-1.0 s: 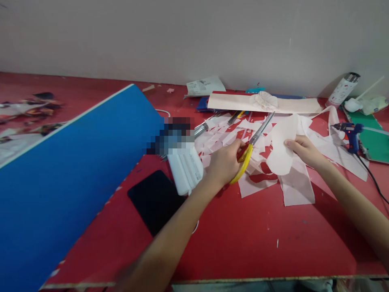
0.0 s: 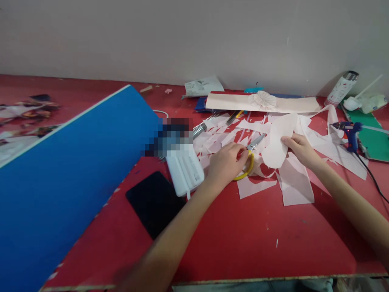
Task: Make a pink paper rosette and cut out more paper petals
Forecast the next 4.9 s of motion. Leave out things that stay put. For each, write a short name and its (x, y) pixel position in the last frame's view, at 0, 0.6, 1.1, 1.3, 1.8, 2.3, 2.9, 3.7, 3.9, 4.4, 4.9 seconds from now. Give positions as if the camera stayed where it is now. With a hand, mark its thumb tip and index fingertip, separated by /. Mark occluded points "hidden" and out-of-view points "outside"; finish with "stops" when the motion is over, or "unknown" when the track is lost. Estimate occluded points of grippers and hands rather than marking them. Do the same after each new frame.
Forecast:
yellow and red handled scissors: (248, 158) (236, 155) stops
pink paper petal: (278, 141) (274, 145) (272, 151) (270, 152) (265, 151) (265, 156) (263, 157) (235, 151) (242, 160) hidden hidden
pink paper petal: (278, 141) (274, 145) (272, 151) (270, 152) (265, 151) (267, 158) (268, 163) (273, 157) (271, 164) (257, 154) (260, 148)
left hand: (248, 151)/(247, 154) (263, 158)/(258, 170) (266, 160)/(264, 162) (265, 159)/(262, 163) (258, 155)/(255, 161) (268, 166)/(263, 169) (266, 166)/(268, 169) (231, 143)/(228, 141) (246, 145)/(245, 135) (247, 146)/(240, 129) (251, 151)/(245, 136)
right hand: (280, 137)/(285, 149) (275, 143)/(282, 154) (273, 147)/(280, 158) (272, 150)/(279, 160) (272, 150)/(279, 159) (266, 156)/(277, 162) (263, 157)/(271, 167) (273, 148)/(279, 157) (268, 155)/(275, 162) (268, 158)/(269, 160) (276, 146)/(273, 146)

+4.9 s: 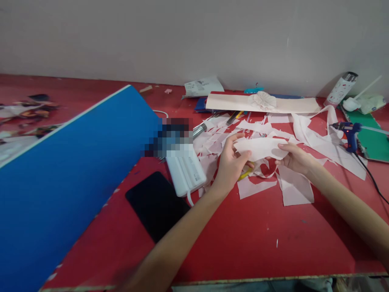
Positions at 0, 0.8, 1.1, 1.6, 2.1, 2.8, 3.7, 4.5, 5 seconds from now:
pink paper petal: hidden (242, 155) (243, 155) (240, 141) (242, 149) (250, 185) (254, 183) (265, 175) (270, 174)
pink paper petal: (261, 148) (273, 133) (281, 127) (292, 122) (281, 128) (272, 163) (270, 160) (274, 155) (276, 159)
left hand: (251, 151)/(245, 136) (243, 162)/(246, 147) (241, 164)/(248, 145) (235, 147)/(242, 146) (237, 143)/(234, 153) (268, 167)/(272, 154) (267, 161)/(260, 166) (273, 168)/(264, 152) (271, 169)/(270, 149)
right hand: (276, 146)/(273, 146) (287, 136)/(290, 137) (292, 133)/(297, 132) (300, 132)/(306, 131) (291, 133)/(293, 135) (268, 163)/(274, 179) (267, 161)/(280, 171) (271, 146)/(274, 162) (275, 139)/(276, 161)

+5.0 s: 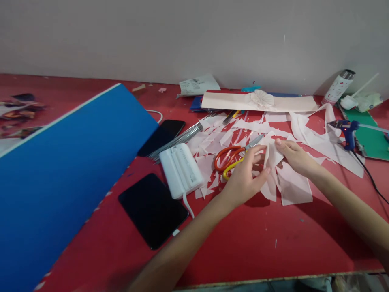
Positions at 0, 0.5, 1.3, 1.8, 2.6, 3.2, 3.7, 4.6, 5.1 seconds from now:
pink paper petal: (268, 174) (248, 159) (251, 168) (251, 168) (253, 168) (254, 167) (255, 167) (237, 166) (251, 155)
pink paper petal: (274, 158) (277, 160) (277, 164) (277, 167) (278, 169) (279, 170) (280, 169) (275, 172) (265, 168)
left hand: (269, 169)/(267, 149) (248, 147)/(247, 145) (253, 149)/(252, 139) (254, 149)/(253, 139) (255, 150)/(255, 141) (255, 151)/(256, 141) (255, 150)/(256, 141) (236, 150)/(239, 140) (246, 153)/(250, 146)
right hand: (272, 139)/(274, 160) (277, 140)/(288, 153) unknown

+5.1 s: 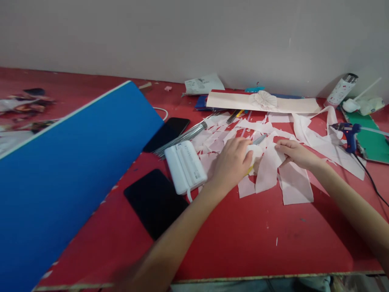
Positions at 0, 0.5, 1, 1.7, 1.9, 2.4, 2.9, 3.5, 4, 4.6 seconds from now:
yellow and red handled scissors: (252, 168) (252, 168) (252, 168) (252, 168) (252, 168) (252, 168) (252, 168) (250, 153) (251, 146) (266, 158)
pink paper petal: (254, 154) (250, 156) (245, 159) (245, 159) (245, 159) (246, 143) (222, 134) (206, 140) stops
pink paper petal: (268, 166) (248, 152) (236, 136) (227, 149) stops
rectangular pink paper sheet: (296, 183) (296, 183) (296, 181) (281, 161) (280, 161) (292, 156) (298, 155) (296, 156) (301, 151) (311, 144)
left hand: (250, 152)/(253, 145) (241, 146)/(241, 152) (243, 148)/(243, 148) (276, 163)/(274, 171) (272, 168)/(268, 173) (250, 157)/(247, 150) (218, 133)/(222, 120) (248, 156)/(239, 152) (245, 158)/(242, 150) (256, 167)/(262, 152)
right hand: (274, 146)/(280, 154) (281, 141)/(278, 142) (292, 163)/(291, 166) (292, 154)/(285, 148) (288, 160)/(285, 160) (299, 156)/(296, 156) (303, 155)/(298, 152) (304, 154)/(303, 161) (310, 151)/(309, 159) (319, 148)/(314, 149)

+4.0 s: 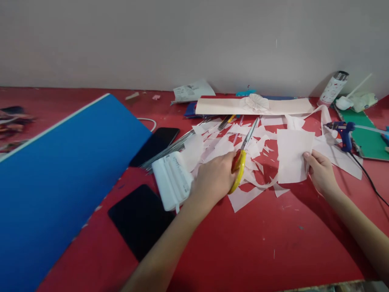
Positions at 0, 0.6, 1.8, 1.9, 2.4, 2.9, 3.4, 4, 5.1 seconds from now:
yellow and red handled scissors: (242, 154) (258, 165) (268, 173) (268, 173) (262, 166) (262, 167) (263, 167) (263, 168) (263, 171)
rectangular pink paper sheet: (294, 156) (302, 149) (298, 159) (299, 160) (293, 152) (296, 152) (297, 153) (298, 155) (302, 154)
left hand: (237, 166)/(235, 158) (249, 175)/(255, 159) (262, 181)/(265, 170) (262, 180)/(264, 170) (256, 177)/(259, 166) (256, 175)/(258, 167) (254, 174)/(259, 163) (258, 173)/(260, 161) (258, 177)/(259, 168)
right hand: (304, 154)/(304, 163) (313, 152)/(308, 152) (305, 153)/(303, 155) (306, 153)/(304, 156) (309, 155)/(300, 154) (308, 153)/(309, 161) (308, 154)/(308, 161) (308, 155)/(309, 162) (314, 152)/(312, 158)

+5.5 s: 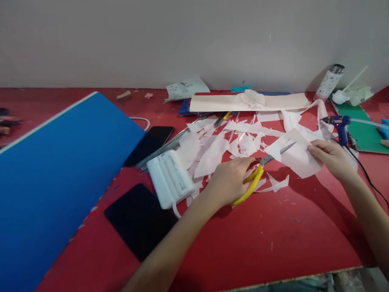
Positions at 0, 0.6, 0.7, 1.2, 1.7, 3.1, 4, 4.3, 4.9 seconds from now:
rectangular pink paper sheet: (298, 152) (301, 153) (302, 152) (301, 154) (302, 156) (305, 161) (300, 161) stops

